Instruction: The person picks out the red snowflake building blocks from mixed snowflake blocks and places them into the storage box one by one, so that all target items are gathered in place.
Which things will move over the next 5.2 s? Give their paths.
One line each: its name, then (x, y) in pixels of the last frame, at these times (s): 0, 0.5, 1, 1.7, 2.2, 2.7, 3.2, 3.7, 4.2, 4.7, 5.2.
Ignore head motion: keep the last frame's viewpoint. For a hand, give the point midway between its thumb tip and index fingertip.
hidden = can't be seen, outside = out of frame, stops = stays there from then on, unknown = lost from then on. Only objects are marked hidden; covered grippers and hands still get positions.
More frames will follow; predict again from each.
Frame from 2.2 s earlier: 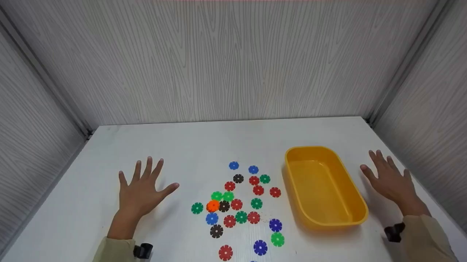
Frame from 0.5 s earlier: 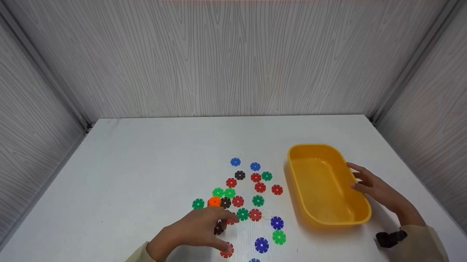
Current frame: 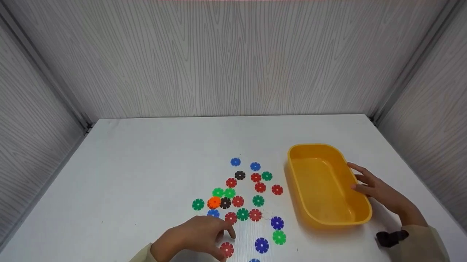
red snowflake block: (227, 250) (227, 250) (227, 250) (226, 253) (226, 254) (229, 255) (240, 234) (261, 209) (282, 195) (304, 189) (319, 189)
left hand: (229, 247) (228, 251) (225, 249) (223, 252) (225, 253) (226, 252) (238, 231) (257, 204) (279, 191) (300, 183) (314, 184)

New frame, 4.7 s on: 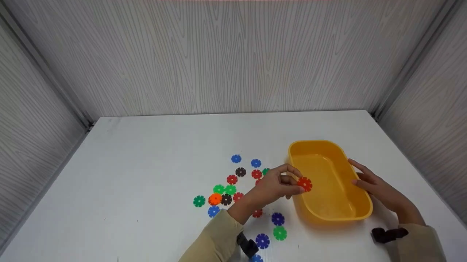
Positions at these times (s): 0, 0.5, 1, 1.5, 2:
red snowflake block: (304, 185) (319, 186) (323, 188) (323, 188) (315, 212)
left hand: (300, 179) (314, 180) (319, 183) (319, 183) (311, 176)

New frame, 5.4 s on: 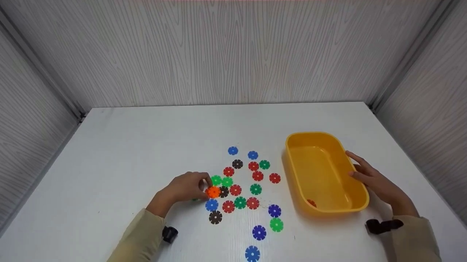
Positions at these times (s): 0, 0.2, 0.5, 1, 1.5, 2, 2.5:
red snowflake block: (209, 192) (208, 193) (208, 193) (206, 191) (208, 188) (210, 181) (223, 176)
left hand: (208, 189) (208, 190) (205, 190) (205, 188) (205, 185) (207, 177) (221, 172)

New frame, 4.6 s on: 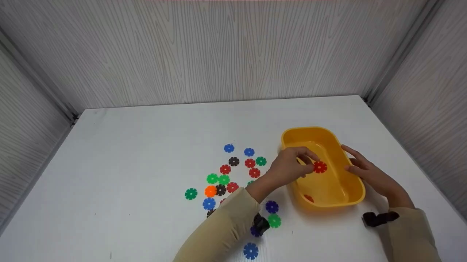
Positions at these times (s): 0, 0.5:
red snowflake block: (320, 167) (315, 200)

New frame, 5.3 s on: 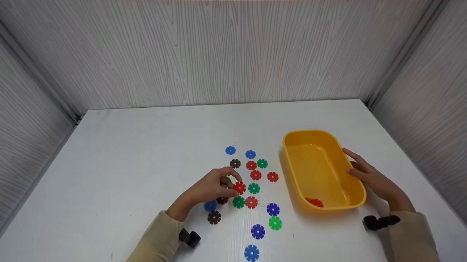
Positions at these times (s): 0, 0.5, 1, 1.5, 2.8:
red snowflake block: (239, 188) (254, 176) (282, 173) (309, 177) (319, 179)
left hand: (237, 184) (251, 173) (280, 169) (306, 173) (317, 176)

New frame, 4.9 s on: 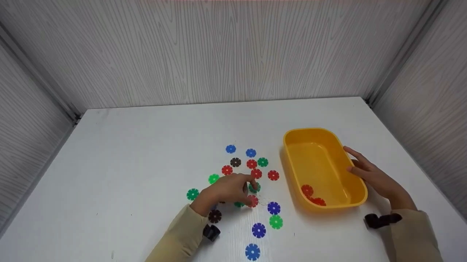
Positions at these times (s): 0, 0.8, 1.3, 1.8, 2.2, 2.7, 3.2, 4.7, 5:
red snowflake block: (252, 201) (252, 202) (253, 202) (253, 200) (254, 198) (258, 192) (266, 181) (313, 176) (317, 178)
left hand: (253, 193) (250, 198) (251, 198) (251, 198) (253, 195) (257, 189) (264, 177) (310, 173) (313, 175)

